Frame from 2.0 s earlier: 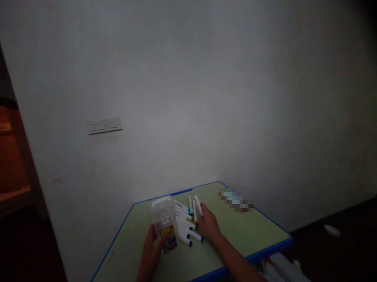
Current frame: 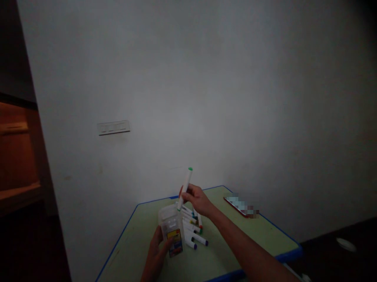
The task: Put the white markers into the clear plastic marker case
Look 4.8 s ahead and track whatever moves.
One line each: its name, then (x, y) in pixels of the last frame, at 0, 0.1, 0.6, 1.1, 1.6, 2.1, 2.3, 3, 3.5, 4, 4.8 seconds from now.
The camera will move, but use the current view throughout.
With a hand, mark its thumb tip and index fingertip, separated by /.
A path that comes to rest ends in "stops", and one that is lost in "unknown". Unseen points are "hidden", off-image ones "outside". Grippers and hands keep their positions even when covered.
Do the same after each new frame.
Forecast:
white marker with green cap: hidden (182, 193) (180, 197) (171, 195) (166, 208) (164, 217) (164, 220) stops
white marker with red cap: (200, 220) (200, 220) (200, 220) (200, 220) (200, 220) (200, 220) (200, 220) (200, 220) (200, 220) (206, 209) (205, 213)

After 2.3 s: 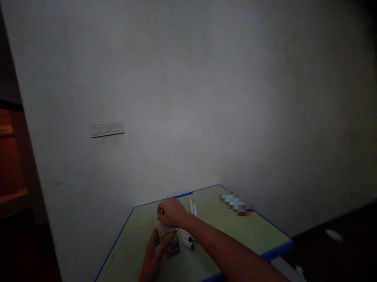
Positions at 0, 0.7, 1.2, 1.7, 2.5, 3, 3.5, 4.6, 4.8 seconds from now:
white marker with green cap: (189, 228) (189, 228) (189, 228) (189, 228) (189, 225) (190, 218) (190, 219) stops
right hand: (159, 217)/(157, 213) (180, 200)/(178, 200) (194, 226)/(193, 225) (198, 220)/(195, 222) (195, 230)/(195, 230) (194, 222)/(193, 218) (194, 222)/(193, 220) stops

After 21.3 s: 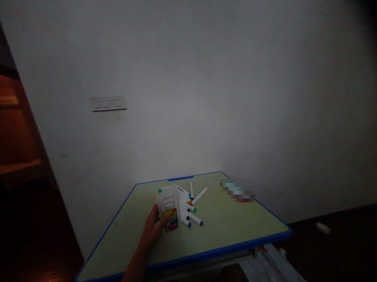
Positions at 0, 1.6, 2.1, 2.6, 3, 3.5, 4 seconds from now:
white marker with green cap: (188, 206) (188, 206) (188, 206) (188, 206) (185, 204) (188, 195) (181, 178)

